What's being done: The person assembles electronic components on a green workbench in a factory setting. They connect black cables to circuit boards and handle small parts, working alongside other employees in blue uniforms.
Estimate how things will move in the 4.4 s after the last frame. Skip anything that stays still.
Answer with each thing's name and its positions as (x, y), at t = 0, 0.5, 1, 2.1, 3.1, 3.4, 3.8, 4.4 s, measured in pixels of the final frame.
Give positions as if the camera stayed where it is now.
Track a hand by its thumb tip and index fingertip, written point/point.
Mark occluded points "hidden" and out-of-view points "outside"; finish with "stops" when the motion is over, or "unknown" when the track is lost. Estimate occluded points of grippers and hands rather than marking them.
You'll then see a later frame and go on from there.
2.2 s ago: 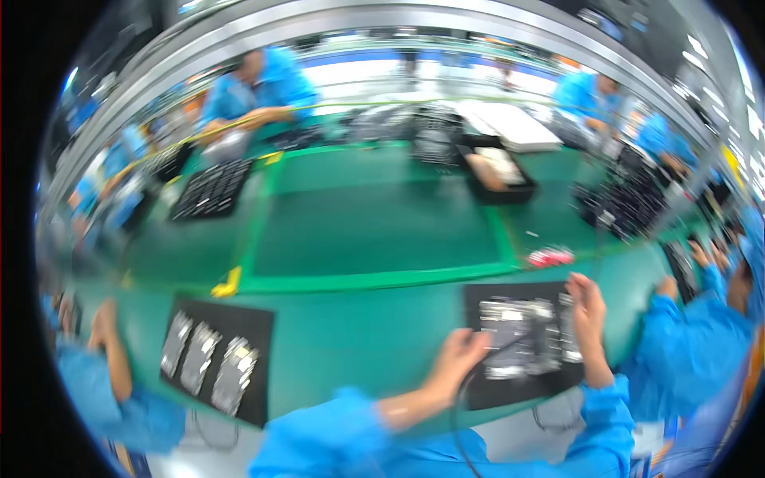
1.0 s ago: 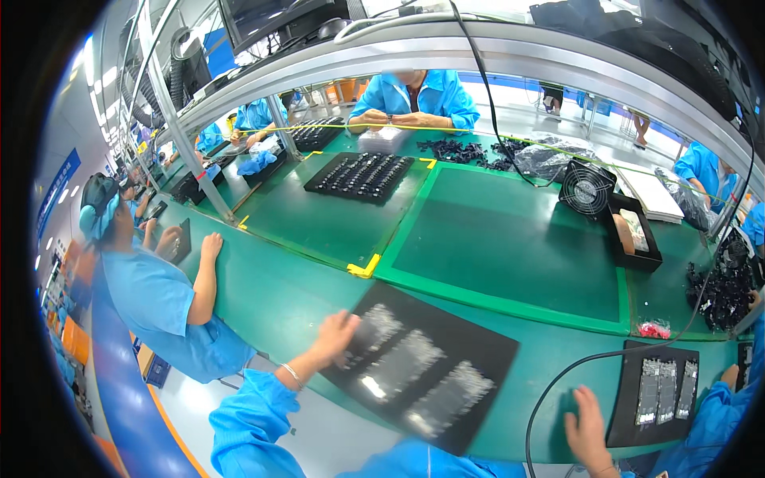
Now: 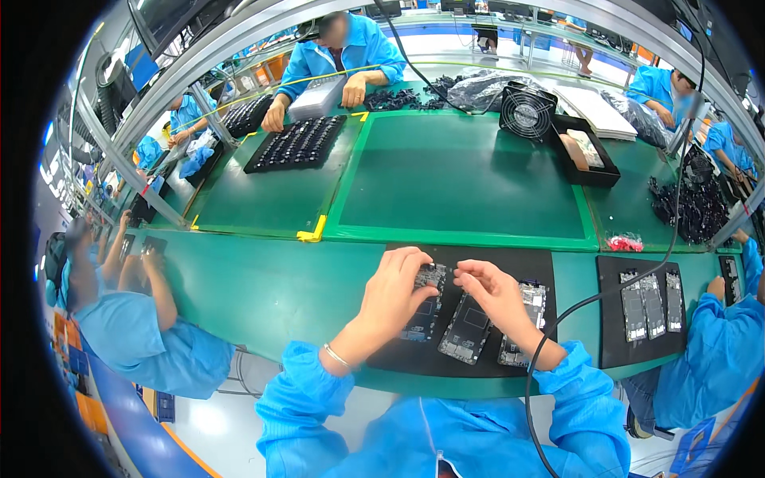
phone circuit board: (423, 304) (438, 309) (446, 313) (443, 321) (457, 327) stops
left hand: (432, 292)/(428, 261) (442, 318)/(445, 296) (440, 324)/(445, 306) (436, 332)/(443, 320) (432, 337)/(449, 328) (437, 338)/(449, 331) stops
right hand: (465, 277)/(461, 268) (458, 310)/(461, 299) (455, 316)/(460, 307) (454, 328)/(461, 318) (461, 340)/(466, 327) (462, 339)/(468, 330) stops

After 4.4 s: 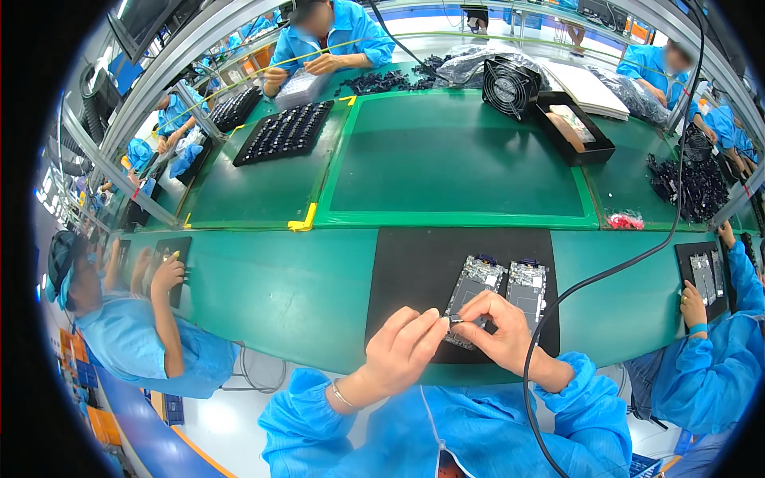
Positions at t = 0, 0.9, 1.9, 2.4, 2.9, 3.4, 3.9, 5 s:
phone circuit board: (447, 323) (451, 302) (454, 294) (455, 293) stops
left hand: (430, 326)/(443, 321) (439, 314)/(445, 300) (441, 308)/(446, 290) stops
right hand: (456, 330)/(466, 319) (463, 307)/(466, 296) (462, 297)/(465, 286) stops

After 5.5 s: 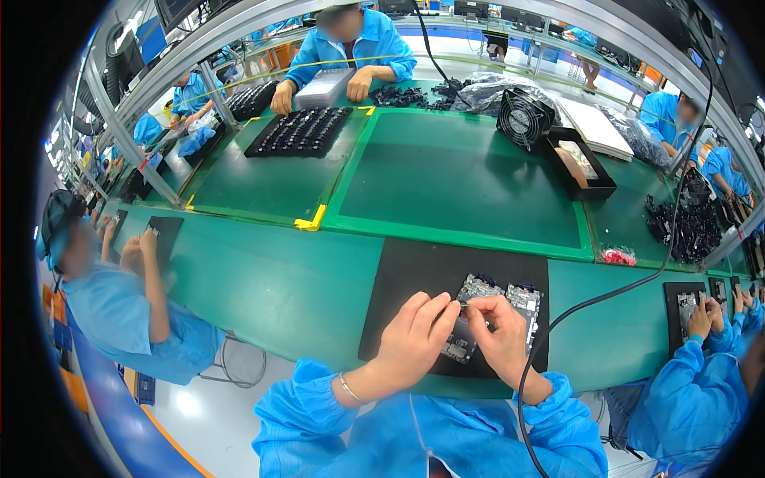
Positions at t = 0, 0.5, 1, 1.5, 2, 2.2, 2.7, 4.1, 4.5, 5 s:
phone circuit board: (459, 310) (456, 309) (457, 316) (454, 323) (455, 327) (456, 325) (414, 301) stops
phone circuit board: (470, 318) (470, 318) (470, 318) (470, 318) (470, 318) (470, 318) (470, 318) (479, 328) (474, 321) (459, 297)
phone circuit board: (521, 318) (521, 318) (521, 318) (521, 318) (521, 318) (521, 318) (521, 318) (521, 318) (521, 318) (512, 331)
left hand: (445, 322)/(455, 305) (443, 322)/(451, 303) (443, 329)/(452, 313) (437, 332)/(449, 320) (436, 336)/(450, 328) (436, 337)/(455, 327) (448, 284)/(443, 253) (465, 334)/(479, 318) (467, 325)/(478, 299) (516, 316)/(526, 282)
right hand: (469, 312)/(471, 304) (467, 316)/(465, 303) (462, 322)/(466, 314) (458, 328)/(466, 320) (457, 333)/(466, 323) (462, 331)/(471, 324) (511, 300)/(515, 286) (489, 330)/(499, 321) (491, 313)/(498, 305) (547, 300)/(549, 294)

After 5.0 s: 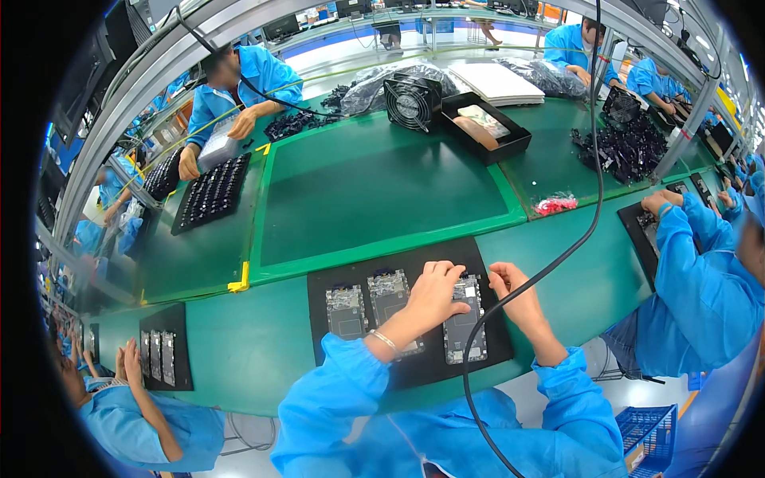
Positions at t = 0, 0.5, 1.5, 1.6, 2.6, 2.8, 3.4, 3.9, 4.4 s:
phone circuit board: (464, 319) (462, 315) (474, 332) (473, 332) (465, 337) (460, 335) (482, 334) (446, 344) (460, 305)
left hand: (463, 303)/(460, 267) (458, 317)/(464, 286) (461, 340)/(471, 322) (461, 340)/(472, 322) (459, 343)/(464, 336) (455, 339)/(458, 338) (457, 341)/(474, 323) (443, 349)/(442, 342) (449, 284)/(434, 246)
right hand: (492, 275)/(492, 268) (482, 295)/(479, 283) (486, 323)/(491, 318) (485, 323)/(491, 319) (482, 335)/(490, 329) (480, 332)/(488, 324) (492, 317)/(491, 316) (466, 310)/(466, 306) (504, 267)/(505, 268)

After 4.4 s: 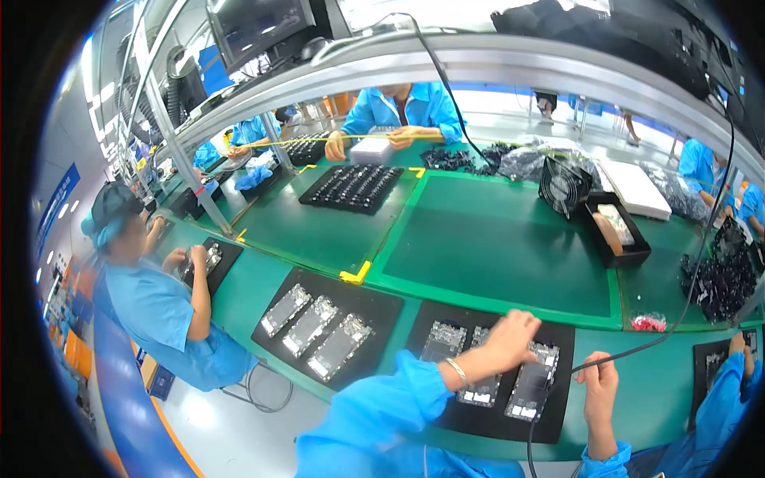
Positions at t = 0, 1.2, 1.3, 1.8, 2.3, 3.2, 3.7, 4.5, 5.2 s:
black foam tray with circuit boards: (490, 370) (490, 370) (490, 370) (490, 370) (490, 370) (490, 370) (490, 370) (562, 379) (706, 369)
phone circuit board: (441, 349) (441, 349) (441, 349) (441, 349) (433, 364) (424, 374) (437, 362) (629, 380) (629, 380)
left hand: (532, 359)/(535, 321) (469, 377)/(481, 343) (469, 377)/(482, 343) (486, 360)/(498, 324) (431, 354)/(443, 321) (424, 366)/(434, 334) (432, 351)/(446, 322) (476, 395)/(465, 366) (286, 288)/(282, 287)
right hand: (586, 361)/(586, 362) (498, 357)/(496, 354) (497, 357)/(496, 354) (532, 337)/(530, 338) (480, 343)/(479, 342) (451, 349)/(450, 344) (527, 340)/(525, 339) (666, 339)/(669, 323) (520, 406)/(519, 387)

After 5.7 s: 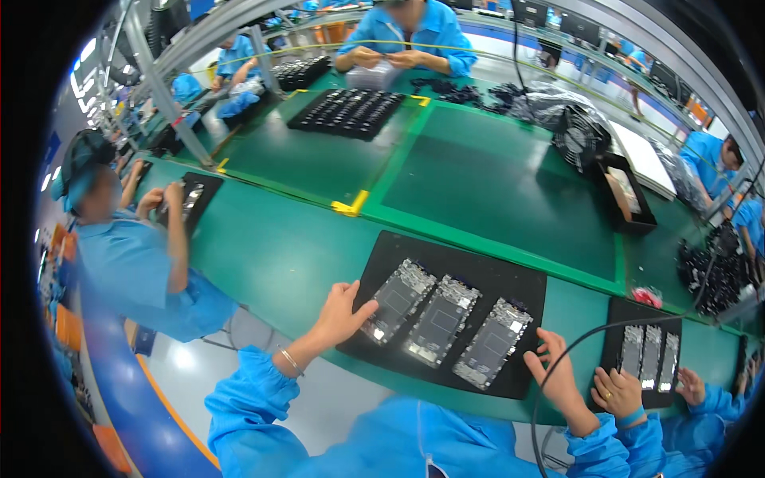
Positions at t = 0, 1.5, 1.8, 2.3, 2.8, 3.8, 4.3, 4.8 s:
black foam tray with circuit boards: (448, 317) (479, 322) stops
phone circuit board: (397, 300) (458, 325) (460, 328) (455, 299) (438, 293) stops
phone circuit board: (442, 320) (442, 320) (442, 320) (442, 320) (471, 330) (496, 344) (489, 322) (475, 320)
phone circuit board: (493, 344) (493, 344) (493, 344) (493, 344) (493, 344) (493, 344) (493, 344) (522, 331)
left hand: (372, 304)/(355, 283) (456, 333)/(463, 326) unknown
right hand: (526, 358)/(540, 331) (469, 332)/(477, 323) (470, 332)/(478, 324) (480, 294)/(483, 283) (529, 315)/(530, 305) (512, 347)/(519, 340) (523, 316)/(528, 305) (565, 314)/(564, 305)

